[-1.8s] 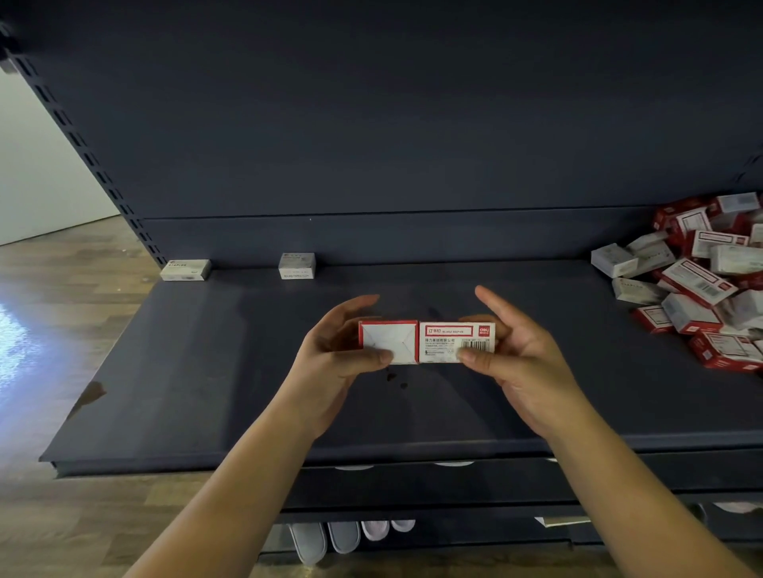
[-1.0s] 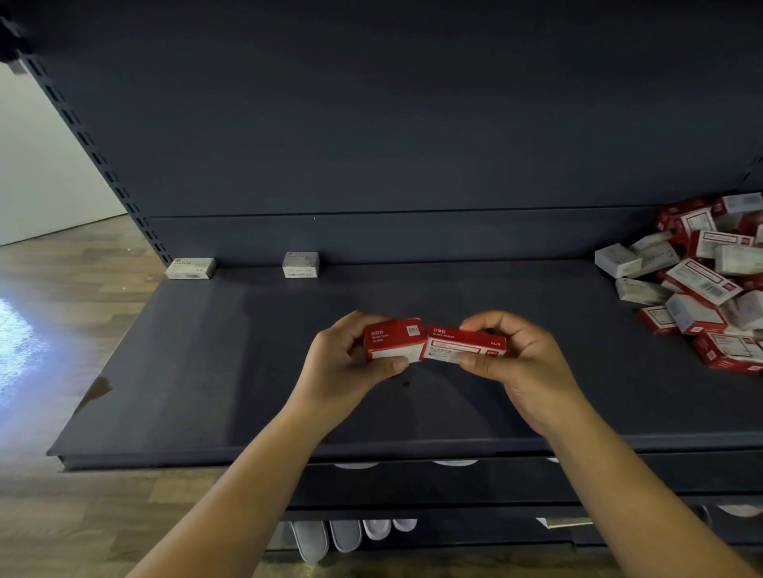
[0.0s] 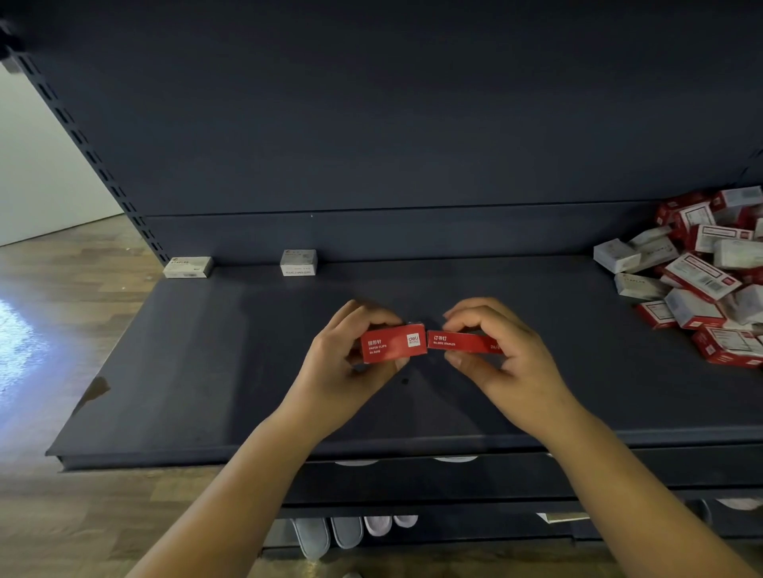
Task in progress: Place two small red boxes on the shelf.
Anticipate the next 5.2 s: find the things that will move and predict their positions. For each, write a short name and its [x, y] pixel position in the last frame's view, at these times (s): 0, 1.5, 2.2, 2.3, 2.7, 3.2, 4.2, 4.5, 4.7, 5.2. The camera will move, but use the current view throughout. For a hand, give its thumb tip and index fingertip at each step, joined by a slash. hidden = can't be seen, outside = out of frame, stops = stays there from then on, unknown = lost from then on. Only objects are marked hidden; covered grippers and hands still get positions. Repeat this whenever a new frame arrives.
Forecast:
small thick red and white box: [393, 342] [378, 366] [395, 382] [394, 384] [404, 362] [427, 298] [401, 263] stops
slim red and white staple box: [464, 342] [482, 352] [494, 382] [492, 383] [506, 363] [515, 301] [504, 263] [503, 260] [503, 260] [493, 260]
left hand: [410, 357]/[408, 327] [395, 392]/[385, 333] [404, 406]/[410, 344] [396, 410]/[402, 344] [397, 380]/[398, 326] [426, 311]/[417, 269] [401, 267]/[392, 264] [391, 265]/[392, 258] [388, 265]/[390, 260] [379, 264]/[383, 252]
right hand: [444, 352]/[441, 330] [468, 373]/[496, 308] [489, 400]/[480, 345] [494, 403]/[487, 343] [514, 381]/[511, 350] [525, 312]/[529, 292] [516, 267]/[520, 246] [514, 264]/[520, 243] [511, 265]/[518, 245] [501, 266]/[512, 244]

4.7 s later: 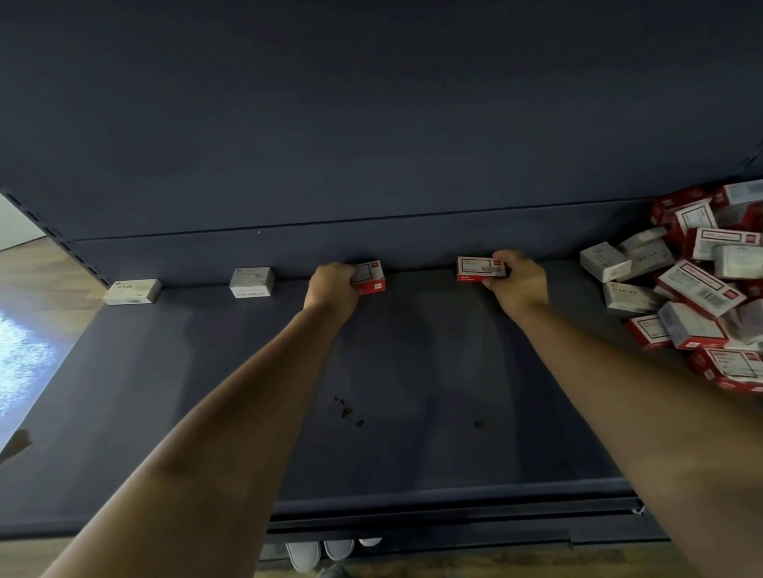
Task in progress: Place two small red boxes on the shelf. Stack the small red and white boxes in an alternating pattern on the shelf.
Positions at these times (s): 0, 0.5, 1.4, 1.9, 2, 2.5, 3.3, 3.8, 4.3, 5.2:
small thick red and white box: [730, 366] [730, 366] [730, 366] [730, 366] [730, 366] [724, 366] [715, 367] [704, 383] [592, 371] [413, 357]
left hand: [350, 282]/[355, 275] [340, 282]/[345, 267] [353, 288]/[350, 267] [376, 343]/[383, 315] [399, 348]/[408, 322] [584, 383]/[588, 363] [639, 389]/[640, 368] [624, 379]/[629, 356] [510, 382]/[510, 359] [396, 373]/[396, 338]
right hand: [487, 277]/[495, 253] [477, 277]/[489, 252] [466, 299]/[461, 275] [459, 354]/[459, 327] [483, 363]/[481, 337] [701, 385]/[694, 353] [705, 396]/[741, 358] [710, 404]/[718, 372] [604, 392]/[615, 358] [417, 376]/[427, 339]

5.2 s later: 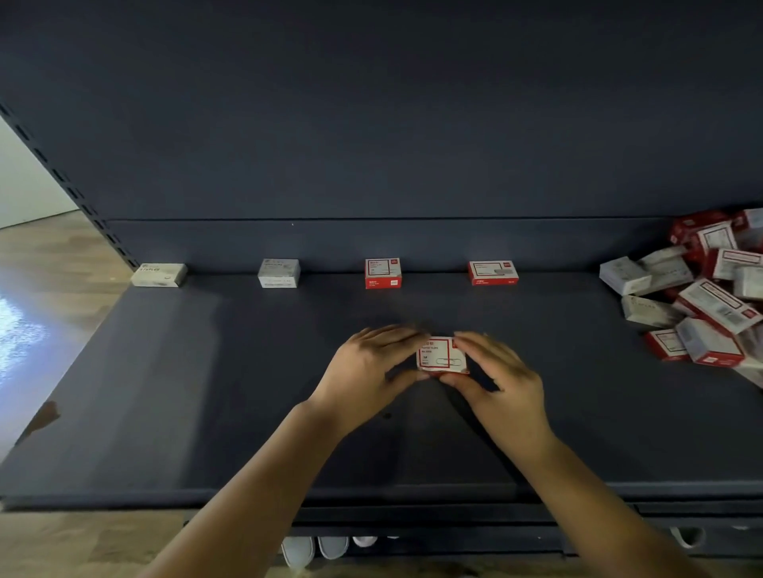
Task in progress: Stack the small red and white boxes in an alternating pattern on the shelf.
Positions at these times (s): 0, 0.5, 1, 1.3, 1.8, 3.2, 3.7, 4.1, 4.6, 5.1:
small thick red and white box: [441, 355] [384, 306] [386, 291] stops
small white staple box: outside outside outside outside outside outside outside outside [733, 382] [597, 387]
left hand: [428, 368]/[427, 334] [367, 320]/[369, 307] [360, 307]/[370, 305] [386, 313]/[386, 300] [502, 366]/[501, 356] [694, 367]/[678, 361] [688, 371]/[686, 363] [685, 379]/[689, 358] [730, 405]/[706, 356] [583, 398]/[563, 344]
right hand: [445, 373]/[456, 338] [443, 352]/[437, 335] [455, 353]/[447, 340] [472, 360]/[464, 338] [593, 382]/[580, 353] [755, 378]/outside [749, 374]/outside [746, 380]/outside [719, 412]/[753, 363] [631, 380]/[636, 392]

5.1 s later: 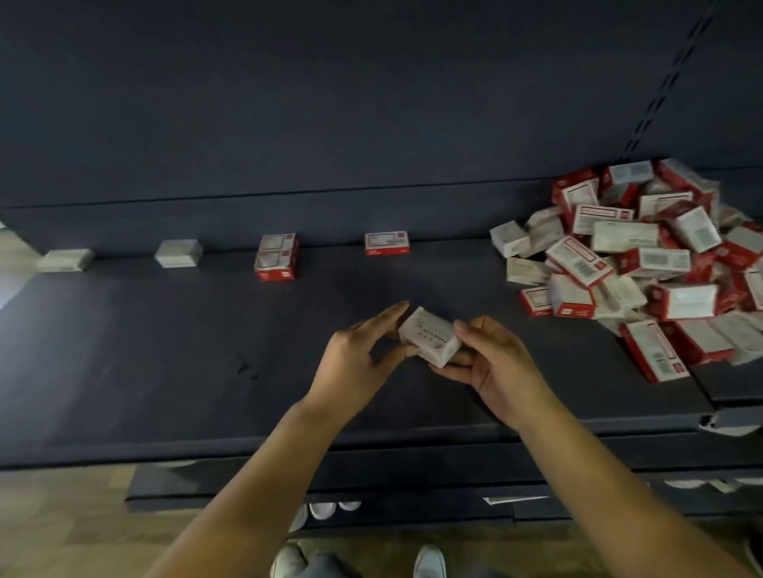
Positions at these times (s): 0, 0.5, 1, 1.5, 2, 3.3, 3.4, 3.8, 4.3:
small white staple box: [430, 336] [264, 331] [155, 329] [172, 284] [178, 270] [170, 269] stops
left hand: [417, 347]/[405, 299] [244, 342]/[262, 308] [153, 342]/[154, 298] [156, 283]/[169, 265] [156, 274]/[168, 257] [431, 330]/[435, 313] [458, 326]/[462, 307] [491, 334]/[495, 315] [501, 336]/[508, 312]
right hand: [457, 327]/[464, 338] [266, 351]/[273, 309] [178, 319]/[193, 304] [176, 335]/[190, 312] [196, 329]/[205, 305] [537, 328]/[526, 299] [573, 319]/[568, 294] [555, 308]/[593, 293] [557, 324]/[574, 296]

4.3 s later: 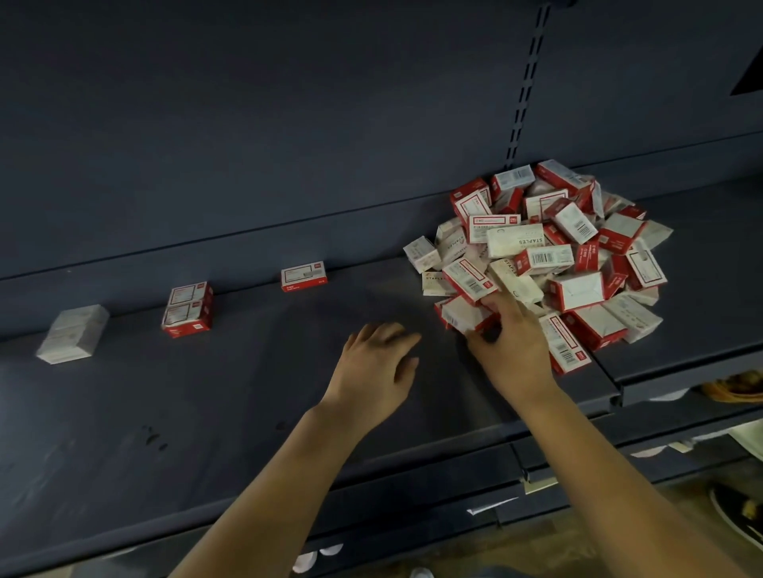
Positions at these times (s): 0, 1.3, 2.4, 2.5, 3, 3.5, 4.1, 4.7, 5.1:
small thick red and white box: [469, 315] [410, 334] [182, 377] [179, 366] [189, 338] [182, 340] stops
slim red and white staple box: [469, 280] [469, 280] [469, 280] [469, 280] [469, 280] [469, 280] [445, 306] [408, 353] [395, 348]
left hand: [413, 355]/[418, 329] [397, 370]/[375, 298] [160, 394]/[176, 372] [161, 379]/[173, 364] [172, 343]/[184, 320] [258, 378]/[266, 357] [378, 374]/[383, 360] [366, 365]/[380, 346] [397, 354]/[423, 355]
right hand: [468, 332]/[479, 302] [420, 364]/[423, 303] [263, 399]/[253, 363] [256, 400]/[246, 366] [251, 406]/[245, 373] [345, 393]/[342, 367] [427, 323]/[464, 297] [421, 381]/[413, 334] [400, 387]/[397, 340]

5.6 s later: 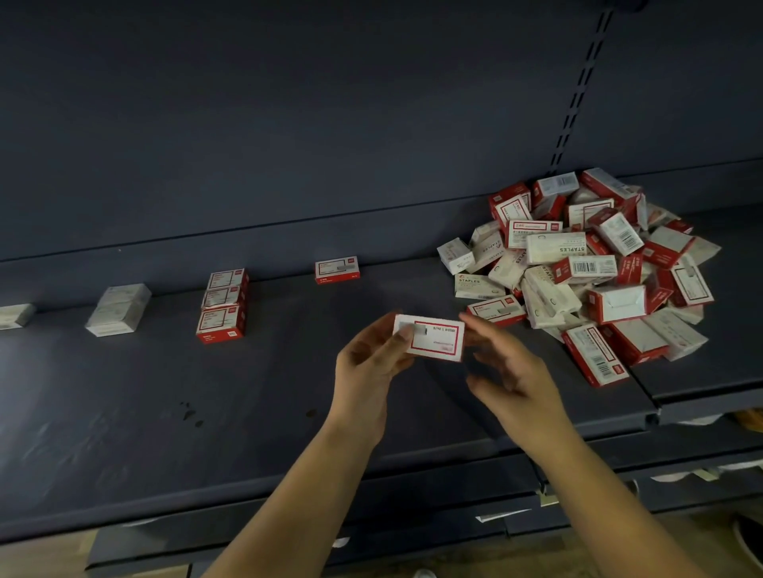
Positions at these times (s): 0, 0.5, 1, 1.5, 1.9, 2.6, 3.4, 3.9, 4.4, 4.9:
slim red and white staple box: [429, 337] [414, 398] [408, 369] [354, 341] [340, 294] [340, 286] stops
slim red and white staple box: [596, 354] [596, 354] [596, 354] [596, 354] [596, 354] [596, 354] [596, 354] [588, 355] [497, 368] [427, 349]
left hand: [413, 332]/[413, 318] [436, 375]/[431, 333] [397, 396]/[396, 347] [341, 358]/[336, 332] [329, 299]/[329, 284] [325, 293]/[328, 279] [422, 341]/[426, 327] [469, 362]/[473, 348] [432, 356]/[439, 343] [393, 358]/[405, 343]
right hand: [461, 377]/[449, 318] [433, 413]/[414, 358] [418, 396]/[418, 343] [400, 359]/[403, 342] [405, 342]/[403, 338] [410, 341]/[406, 338] [521, 343]/[514, 337] [583, 384]/[603, 349] [504, 402]/[515, 355] [441, 372]/[442, 325]

